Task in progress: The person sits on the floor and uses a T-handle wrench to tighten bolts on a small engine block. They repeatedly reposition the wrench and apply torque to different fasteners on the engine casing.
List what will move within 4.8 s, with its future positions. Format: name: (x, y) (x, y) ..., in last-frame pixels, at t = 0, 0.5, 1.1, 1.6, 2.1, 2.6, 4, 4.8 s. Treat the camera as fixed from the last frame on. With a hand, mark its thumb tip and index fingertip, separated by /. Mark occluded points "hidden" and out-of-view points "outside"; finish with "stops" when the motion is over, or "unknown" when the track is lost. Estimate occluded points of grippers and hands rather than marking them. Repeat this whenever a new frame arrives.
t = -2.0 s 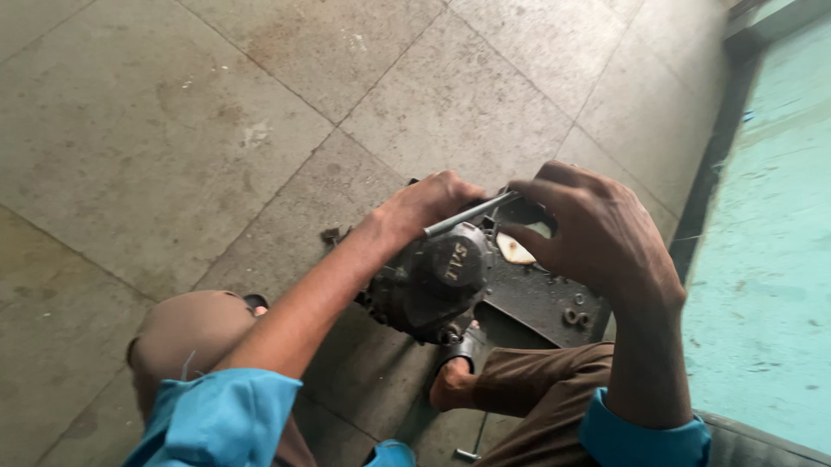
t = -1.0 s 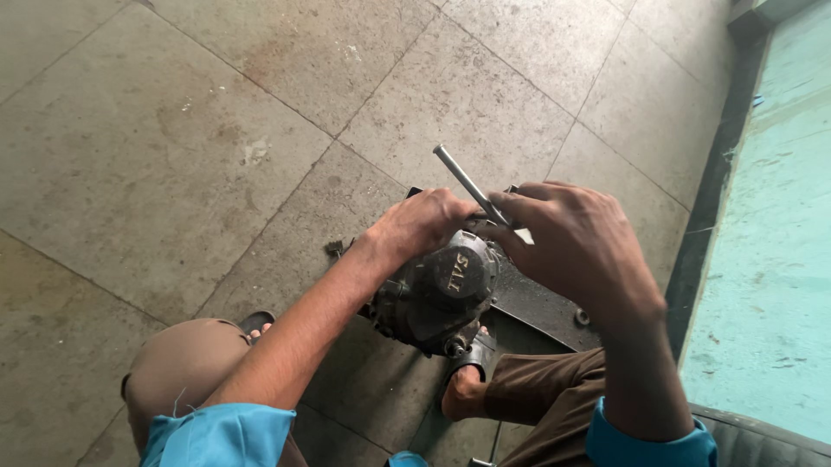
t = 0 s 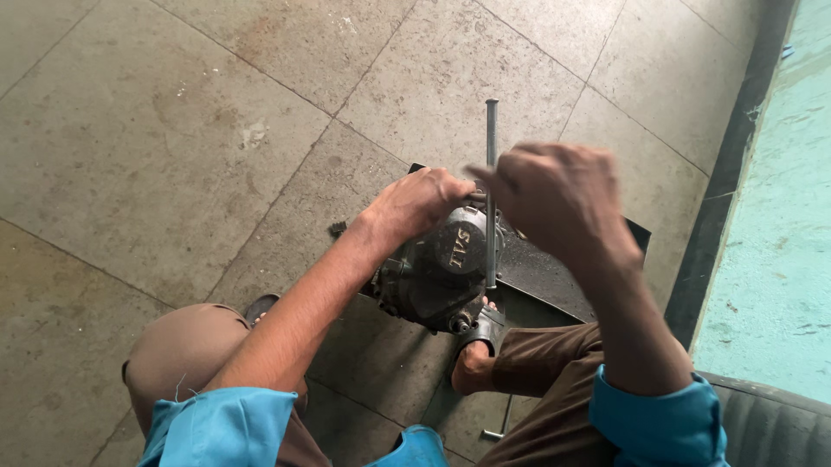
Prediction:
long steel T-handle wrench: (488, 195) (497, 177) (505, 182) (501, 185) (500, 177) (507, 188) (478, 202) (465, 203)
left hand: (461, 189)/(470, 199) (454, 183)/(460, 191) (470, 180)/(459, 199) (467, 187)/(464, 198) (464, 185)/(464, 195) (473, 189)/(476, 192) (454, 218)/(459, 214) (447, 216)/(459, 214)
right hand: (483, 173)/(512, 184) (477, 184)/(528, 204) (491, 147)/(484, 124) (497, 184)/(503, 172) (485, 177)/(504, 200) (490, 207)/(490, 189) (465, 220)/(463, 212) (437, 203)/(459, 211)

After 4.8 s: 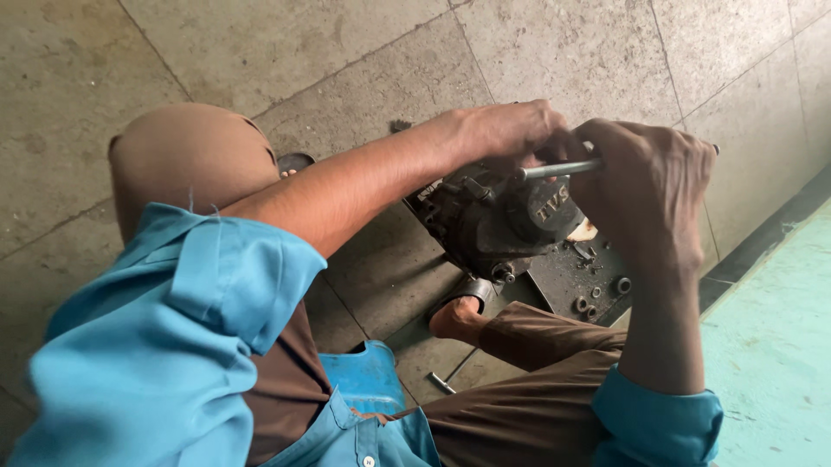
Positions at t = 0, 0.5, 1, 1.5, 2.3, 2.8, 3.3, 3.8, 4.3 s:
long steel T-handle wrench: (592, 163) (615, 133) (669, 142) (661, 137) (649, 147) (706, 168) (684, 154) (678, 148) (674, 142)
left hand: (554, 168)/(566, 172) (570, 154)/(580, 152) (631, 138)/(608, 147) (623, 137)/(607, 141) (609, 144)/(601, 145) (658, 151)/(669, 155) (651, 153)/(653, 151) (644, 147)/(648, 144) (645, 149)/(634, 151)
right hand: (574, 147)/(590, 168) (608, 128)/(618, 160) (660, 144)/(666, 141) (653, 147)/(655, 148) (650, 108)/(656, 156) (708, 161)/(704, 158) (705, 148)/(722, 147) (708, 139)/(717, 135) (704, 142)/(714, 138)

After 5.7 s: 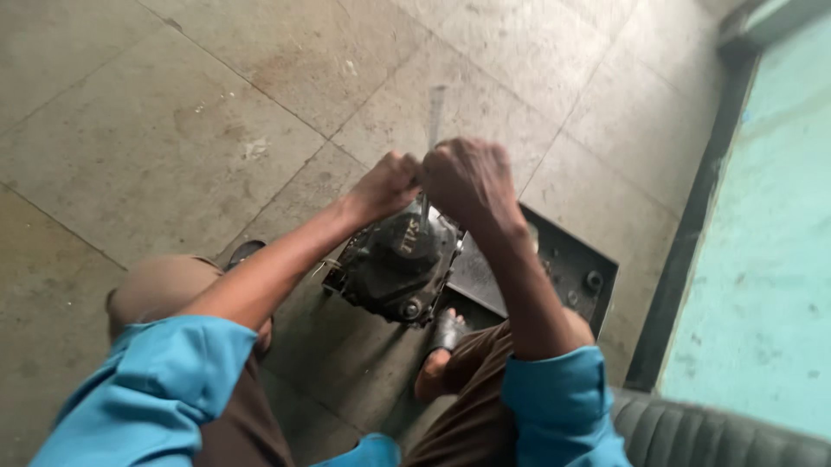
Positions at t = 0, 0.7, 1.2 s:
long steel T-handle wrench: (430, 162) (445, 178) (452, 196)
left hand: (421, 181)/(425, 192) (438, 191)/(444, 199) (432, 196)/(429, 208)
right hand: (422, 161)/(453, 183) (423, 200)/(449, 191) (422, 197)/(454, 188)

